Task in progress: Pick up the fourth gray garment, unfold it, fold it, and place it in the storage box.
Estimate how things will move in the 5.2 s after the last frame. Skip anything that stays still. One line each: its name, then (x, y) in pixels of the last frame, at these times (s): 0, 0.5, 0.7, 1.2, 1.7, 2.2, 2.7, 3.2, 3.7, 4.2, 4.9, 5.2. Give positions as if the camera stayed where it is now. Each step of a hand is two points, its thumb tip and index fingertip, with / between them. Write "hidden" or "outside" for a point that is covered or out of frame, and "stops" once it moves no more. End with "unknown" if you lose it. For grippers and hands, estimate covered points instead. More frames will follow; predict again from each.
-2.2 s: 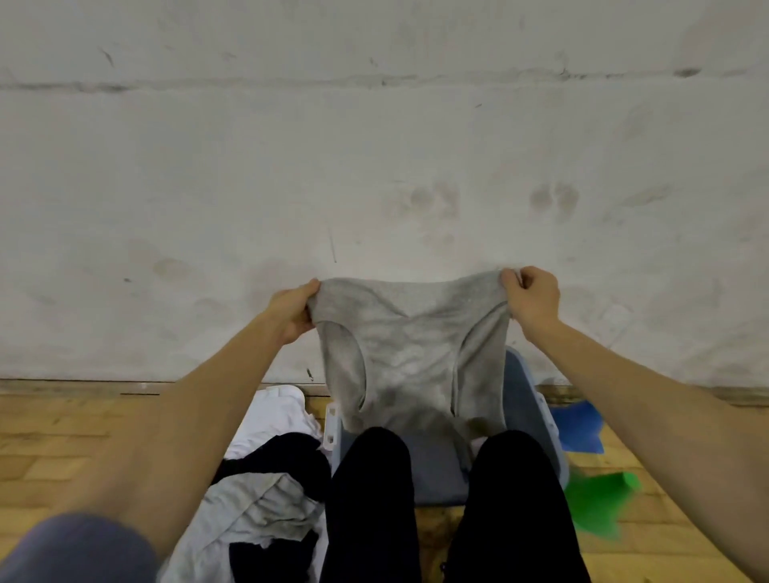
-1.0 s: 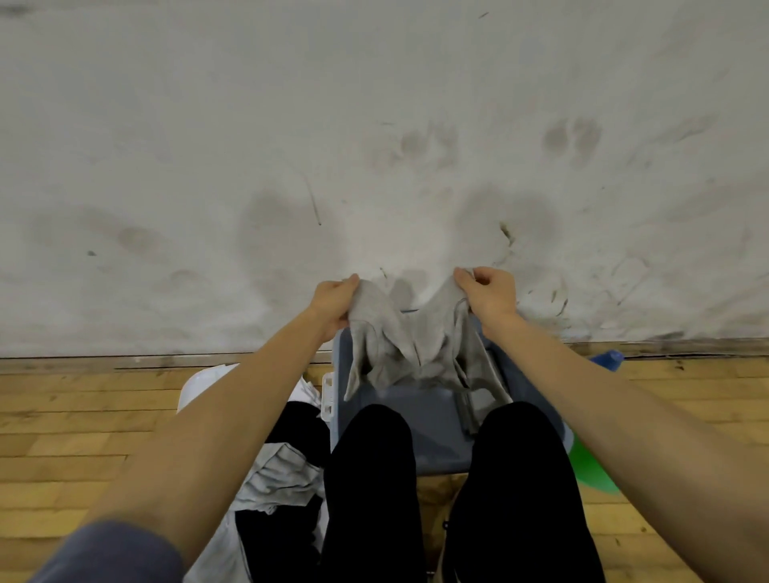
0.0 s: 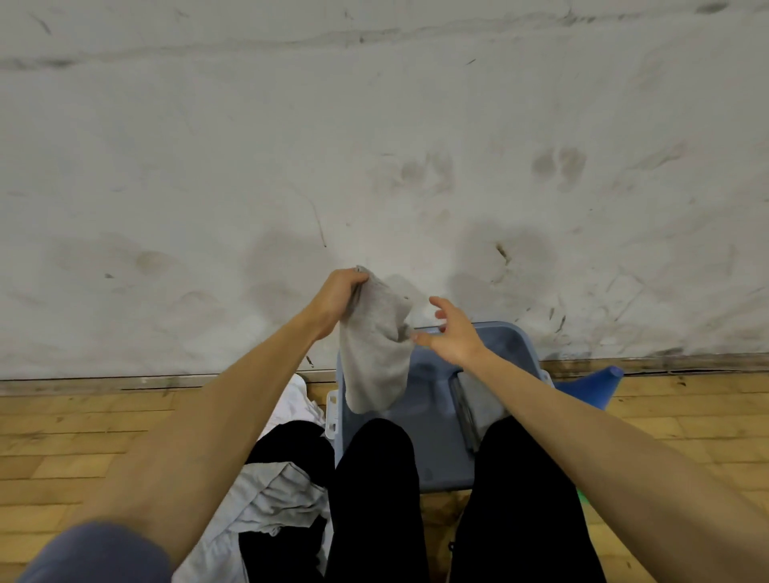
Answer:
gray garment: (376, 343) (375, 345) (384, 337) (399, 307) (396, 284) (401, 308) (427, 419) (437, 507) (428, 481) (428, 472) (421, 432) (421, 433)
left hand: (363, 277)/(367, 287) (350, 267)/(359, 278) (323, 258)/(336, 272) (339, 223)/(343, 253) (319, 240)/(337, 263) (326, 249)/(342, 276) (343, 375)/(349, 415) (360, 473)/(358, 517) (354, 449)/(360, 472) (371, 400)/(386, 417) (376, 359)/(375, 357) (369, 380)/(372, 367)
right hand: (411, 332)/(428, 302) (421, 333)/(435, 334) (443, 289)/(453, 292) (461, 210)/(459, 232) (448, 219)/(452, 244) (467, 228)/(468, 258) (506, 371)/(508, 403) (512, 459)/(526, 499) (492, 431)/(502, 459) (462, 388)/(462, 419) (450, 357)/(449, 349) (477, 368)/(474, 364)

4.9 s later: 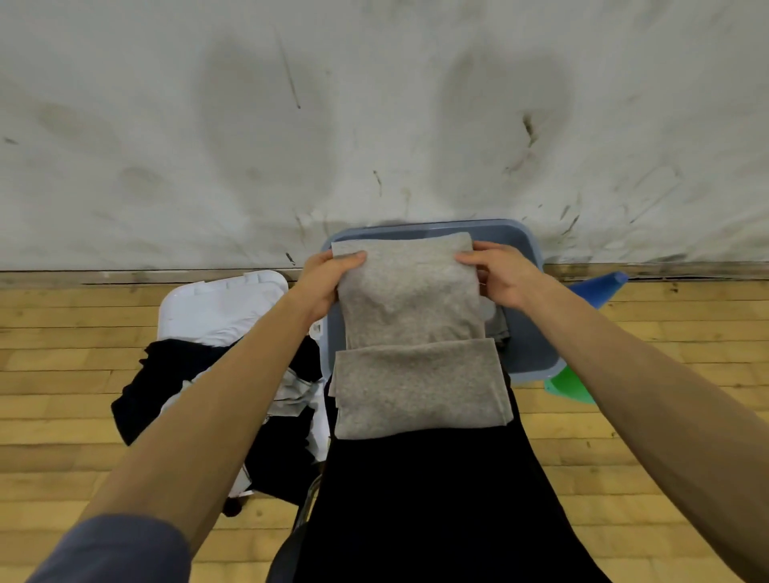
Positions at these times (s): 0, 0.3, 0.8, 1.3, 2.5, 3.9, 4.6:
gray garment: (416, 339) (419, 343) (434, 403) (450, 401) (495, 247) (485, 300) (478, 290)
left hand: (367, 258)/(366, 255) (358, 283)/(363, 267) (347, 419)/(365, 430) (486, 464)/(480, 397) (463, 194)/(471, 210) (468, 280)/(457, 276) (435, 278)/(444, 275)
right hand: (455, 258)/(453, 249) (489, 272)/(489, 267) (526, 409)/(508, 395) (504, 400)/(514, 380) (519, 283)/(518, 273) (495, 326)/(502, 333) (474, 318)/(465, 323)

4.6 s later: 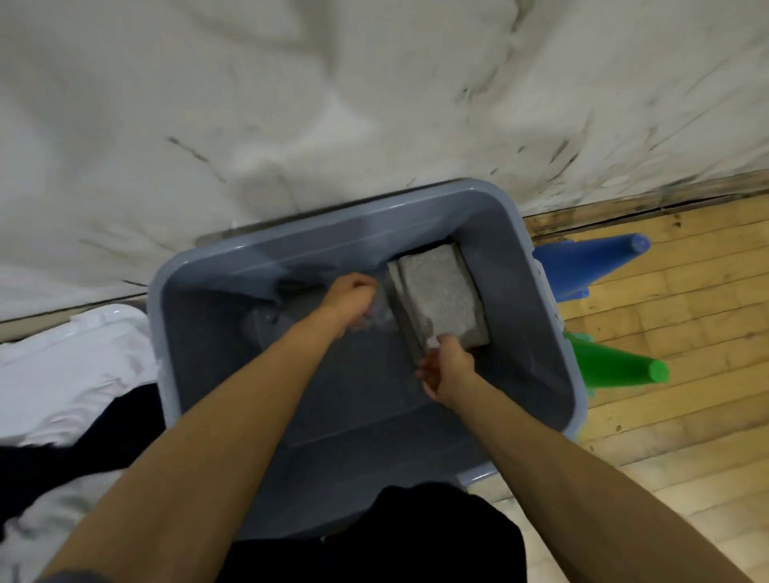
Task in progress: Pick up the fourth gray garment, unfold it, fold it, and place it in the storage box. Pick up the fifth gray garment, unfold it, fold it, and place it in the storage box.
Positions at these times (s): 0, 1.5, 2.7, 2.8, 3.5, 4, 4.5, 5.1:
gray garment: (48, 519) (95, 541) outside outside hidden hidden hidden hidden
left hand: (367, 292)/(381, 285) (99, 495)/(110, 493) unknown
right hand: (436, 342)/(425, 353) (129, 472)/(140, 472) unknown

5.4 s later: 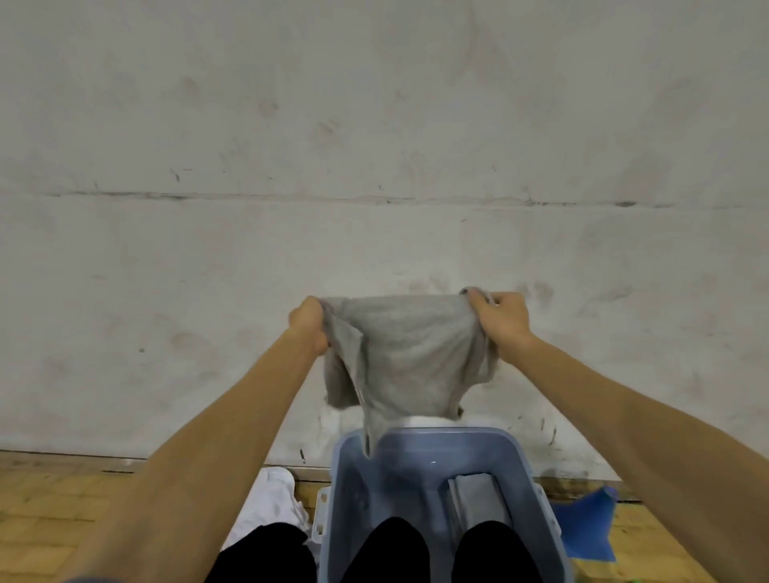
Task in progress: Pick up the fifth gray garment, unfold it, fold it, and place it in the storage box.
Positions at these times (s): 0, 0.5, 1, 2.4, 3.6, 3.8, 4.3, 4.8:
gray garment: (406, 355) (399, 367) (387, 366) (398, 376) (398, 412) (394, 419) (389, 428) (372, 430)
left hand: (319, 307)/(328, 306) (299, 271)/(299, 277) (277, 277)/(282, 280) (285, 324)/(293, 315) (313, 354)/(317, 364) (344, 353)/(349, 365) (366, 365)/(380, 377) (366, 367)/(373, 376)
right hand: (475, 286)/(483, 312) (530, 286)/(524, 327) (490, 305)/(501, 292) (523, 305)/(522, 309) (492, 354)/(491, 358) (456, 355)/(454, 357) (407, 355)/(399, 352) (391, 384)/(397, 367)

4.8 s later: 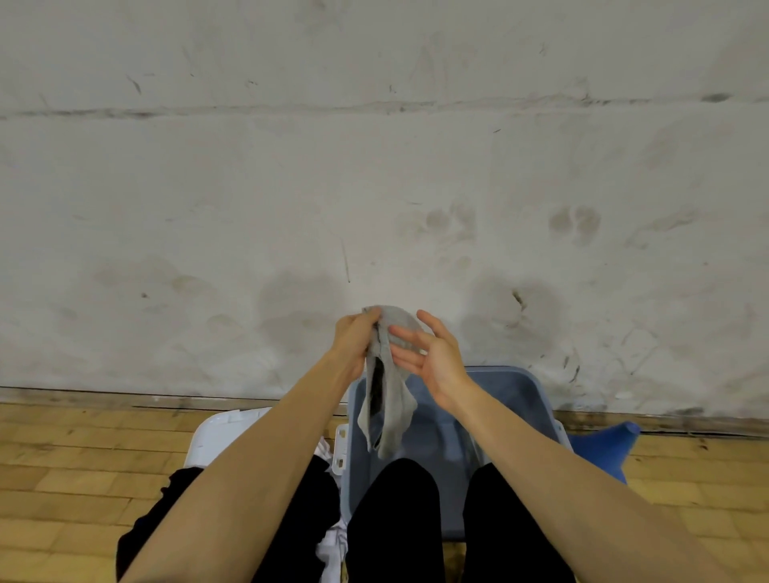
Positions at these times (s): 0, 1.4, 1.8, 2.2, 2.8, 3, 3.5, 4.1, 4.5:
gray garment: (388, 379) (412, 345) (419, 341) (433, 371) (462, 556) (460, 565) (451, 532) (452, 517) (447, 489)
left hand: (380, 312)/(388, 322) (355, 273)/(370, 293) (358, 281)/(374, 297) (365, 317)/(380, 332) (392, 524)/(396, 561) (386, 535)/(392, 562) (384, 489)/(377, 513) (404, 440)/(417, 458) (408, 419)/(410, 419)
right hand: (409, 332)/(415, 312) (473, 277)/(461, 294) (490, 280)/(475, 288) (513, 319)/(497, 331) (540, 525)/(553, 567) (541, 535)/outside (519, 492)/(528, 527) (482, 434)/(474, 457) (479, 419)/(477, 415)

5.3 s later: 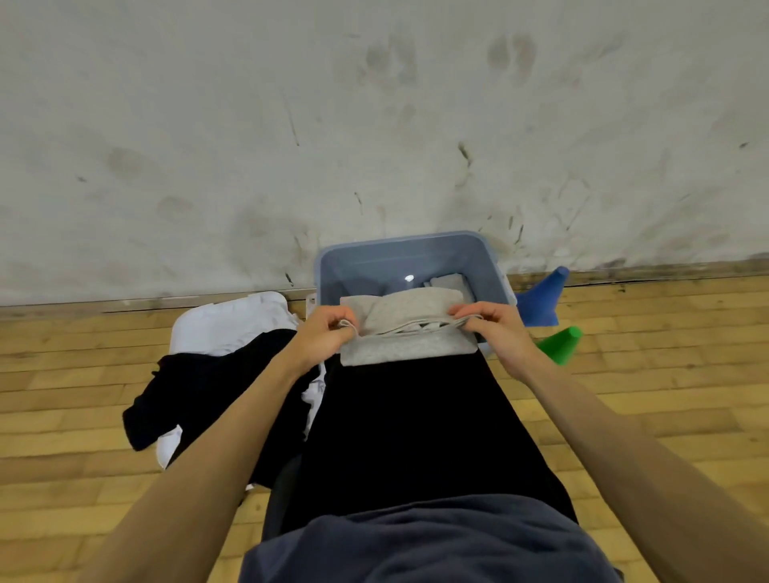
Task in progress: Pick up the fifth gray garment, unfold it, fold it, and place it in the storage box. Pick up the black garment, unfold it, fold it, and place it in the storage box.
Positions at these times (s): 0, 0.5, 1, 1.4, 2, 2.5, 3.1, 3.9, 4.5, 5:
gray garment: (408, 325) (401, 323) (413, 259) (409, 198) (448, 275) (457, 294) (452, 290) (452, 290) hidden hidden
black garment: (216, 388) (216, 388) (216, 388) (216, 388) (216, 388) (216, 388) (216, 388) (216, 388) (216, 388) (245, 392)
left hand: (343, 335)/(357, 338) (454, 360)/(444, 309) (409, 260)/(407, 265) (377, 156)/(386, 163) (432, 261)/(432, 254) (445, 279)/(444, 279) (431, 285)/(430, 287) (268, 299)/(278, 296) (254, 379)/(237, 375) (212, 335)/(215, 343)
right hand: (464, 326)/(454, 319) (456, 316)/(466, 313) (456, 228)/(455, 230) (436, 212)/(426, 221) (461, 296)/(465, 295) (469, 313)/(480, 317) (461, 325)/(458, 329) (284, 294)/(281, 297) (264, 359)/(261, 344) (242, 328)/(244, 326)

